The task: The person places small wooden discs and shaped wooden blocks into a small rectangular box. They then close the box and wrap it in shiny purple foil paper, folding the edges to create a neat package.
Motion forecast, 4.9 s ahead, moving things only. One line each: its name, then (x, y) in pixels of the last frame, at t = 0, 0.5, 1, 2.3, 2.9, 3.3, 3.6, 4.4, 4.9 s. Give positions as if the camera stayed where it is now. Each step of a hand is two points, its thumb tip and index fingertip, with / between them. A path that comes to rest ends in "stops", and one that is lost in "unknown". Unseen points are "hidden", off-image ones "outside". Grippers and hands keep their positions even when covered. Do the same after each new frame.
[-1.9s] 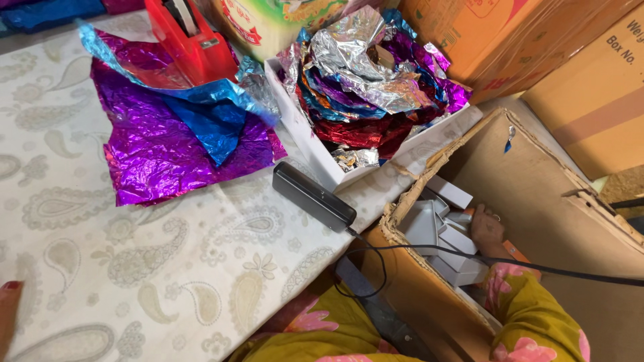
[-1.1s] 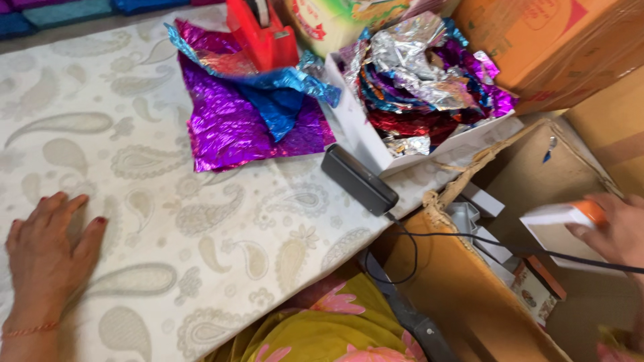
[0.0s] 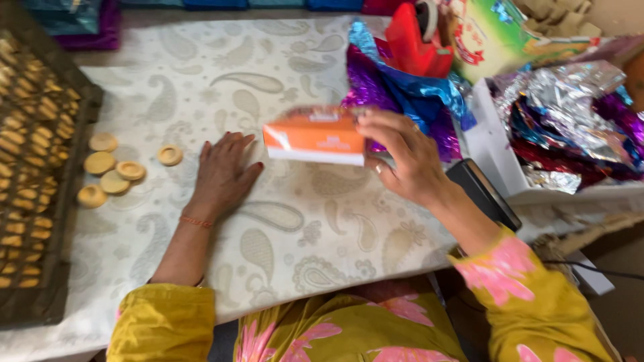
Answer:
orange and red printed box lid: (314, 132) (277, 104) (280, 103) (299, 106) (302, 110) (303, 109) (300, 108) (288, 102) (296, 112)
white wiping cloth: hidden hidden hidden hidden hidden (405, 111) (395, 115) (319, 127) (327, 110)
purple foil sheet: (377, 101) (377, 101) (377, 101) (377, 101) (417, 89) (419, 65) (417, 77) (404, 103) (404, 103)
left hand: (259, 168)/(249, 136) (252, 156)/(229, 118) (249, 139)/(226, 113) (279, 122)/(259, 92) (280, 126)/(270, 109) (281, 126)/(271, 110) (279, 127)/(269, 111) (312, 129)/(310, 130) (276, 118)/(250, 102)
right hand: (370, 156)/(365, 128) (327, 126)/(312, 111) (324, 120)/(319, 105) (331, 107)/(333, 99) (374, 84)/(372, 82) (419, 53)/(418, 49) (391, 107)/(391, 96) (325, 108)/(319, 82) (341, 118)/(331, 94)

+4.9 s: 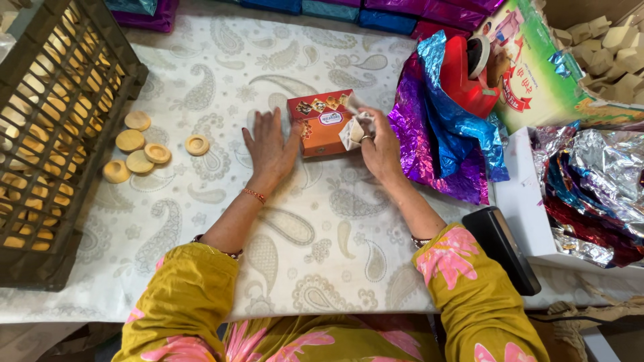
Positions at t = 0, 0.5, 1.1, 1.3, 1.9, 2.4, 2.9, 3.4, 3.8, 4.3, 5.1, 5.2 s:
orange and red printed box lid: (322, 123) (323, 131) (339, 137) (342, 126) (346, 126) (346, 142) (331, 132) (297, 120) (347, 146) (304, 117) (326, 122) (334, 125)
white rectangular box base: hidden hidden hidden hidden (334, 107) (333, 137) hidden hidden hidden hidden hidden hidden
white wiping cloth: (354, 127) (342, 139) (378, 97) (325, 128) (396, 93) (337, 117) (396, 106) (346, 125) (380, 95) (352, 133) (340, 113) (297, 138)
left hand: (301, 125)/(279, 105) (321, 147)/(297, 109) (328, 156)/(312, 123) (329, 156)/(316, 117) (328, 156)/(301, 103) (329, 164)/(327, 130) (321, 140)/(309, 116) (277, 115)/(255, 96) (332, 160)/(313, 129) (311, 138)/(282, 106) (322, 152)/(285, 100) (327, 157)/(292, 101)
right hand: (367, 136)/(361, 111) (346, 139)/(340, 118) (382, 126)/(380, 96) (328, 153)/(331, 137) (392, 114)/(395, 97) (350, 147)/(343, 119) (403, 116)/(394, 100) (350, 132)/(345, 112) (392, 114)/(378, 100) (339, 135)/(339, 113) (335, 148)/(339, 121) (308, 177)/(308, 139)

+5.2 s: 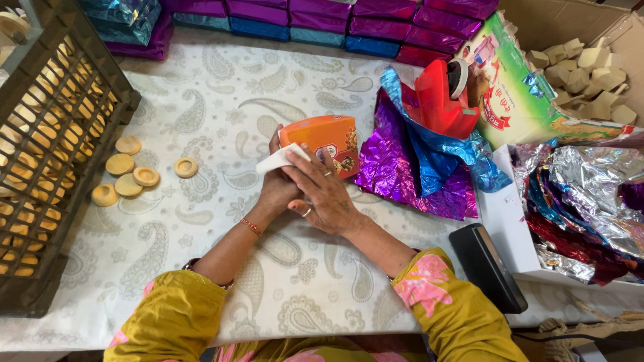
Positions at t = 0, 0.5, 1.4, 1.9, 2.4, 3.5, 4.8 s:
orange and red printed box lid: (321, 145) (320, 152) (320, 148) (310, 147) (293, 138) (332, 115) (344, 114)
white rectangular box base: hidden hidden hidden hidden hidden (305, 156) (273, 134)
white wiping cloth: (282, 159) (355, 117) (279, 164) (364, 105) (346, 118) (346, 118) hidden
left hand: (315, 175)/(279, 122) (316, 174)/(284, 129) (313, 170)/(282, 124) (302, 156)/(267, 119) (264, 136)/(253, 119) (276, 147)/(278, 118) (250, 143)/(232, 120)
right hand: (294, 196)/(294, 159) (353, 136)/(352, 122) (294, 193)/(289, 161) (363, 134)/(368, 120) (326, 164)/(328, 134) (360, 135)/(357, 131) (365, 139)/(373, 135)

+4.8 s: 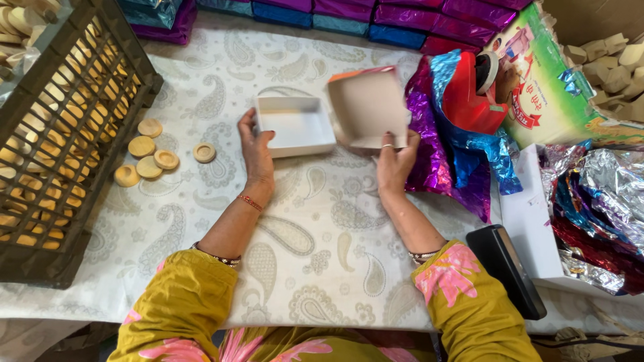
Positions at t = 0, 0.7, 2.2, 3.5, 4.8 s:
orange and red printed box lid: (367, 108) (382, 107) stops
white rectangular box base: (294, 126) (327, 148) stops
left hand: (271, 133)/(254, 110) (220, 152)/(214, 129) (270, 140)/(267, 115) (325, 138)/(329, 131) (167, 174)/(148, 153)
right hand: (388, 134)/(396, 130) (400, 132)/(413, 126) stops

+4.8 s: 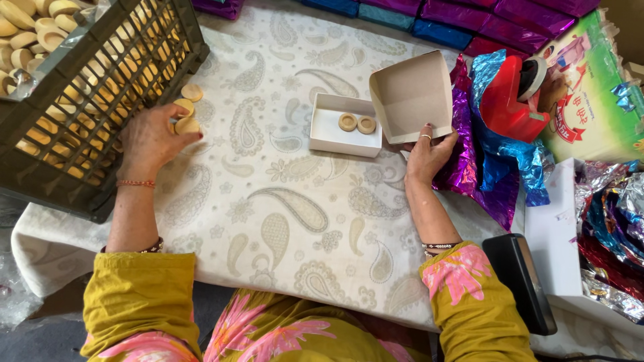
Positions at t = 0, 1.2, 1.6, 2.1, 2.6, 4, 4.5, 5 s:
orange and red printed box lid: (412, 98) (411, 97) (410, 99) (411, 98) (389, 116) (276, 86) (273, 83) (275, 79)
small wooden disc: (191, 93) (286, 94) (333, 117) (329, 121) hidden (326, 120) stops
left hand: (197, 137)/(183, 115) (296, 101)/(302, 92) (335, 128)/(337, 118) (328, 126)/(338, 111) (361, 128)/(353, 82) (268, 108)/(238, 62) (274, 105)/(268, 92) (276, 105)/(272, 98)
right hand: (427, 126)/(441, 119) (428, 126)/(440, 121) (429, 126)/(441, 122) (430, 126)/(443, 121) (416, 125)/(434, 114) (385, 130)/(389, 128) (426, 63)/(429, 66) (591, 149)/(629, 136)

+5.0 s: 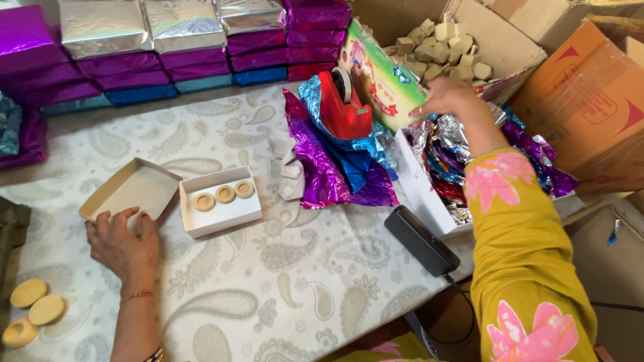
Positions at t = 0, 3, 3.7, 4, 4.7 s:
orange and red printed box lid: (131, 195) hidden (126, 210) stops
right hand: (413, 119)/(428, 99) (384, 83)/(382, 67) (388, 78)/(390, 68) (385, 78)/(387, 73) (386, 58)/(384, 64)

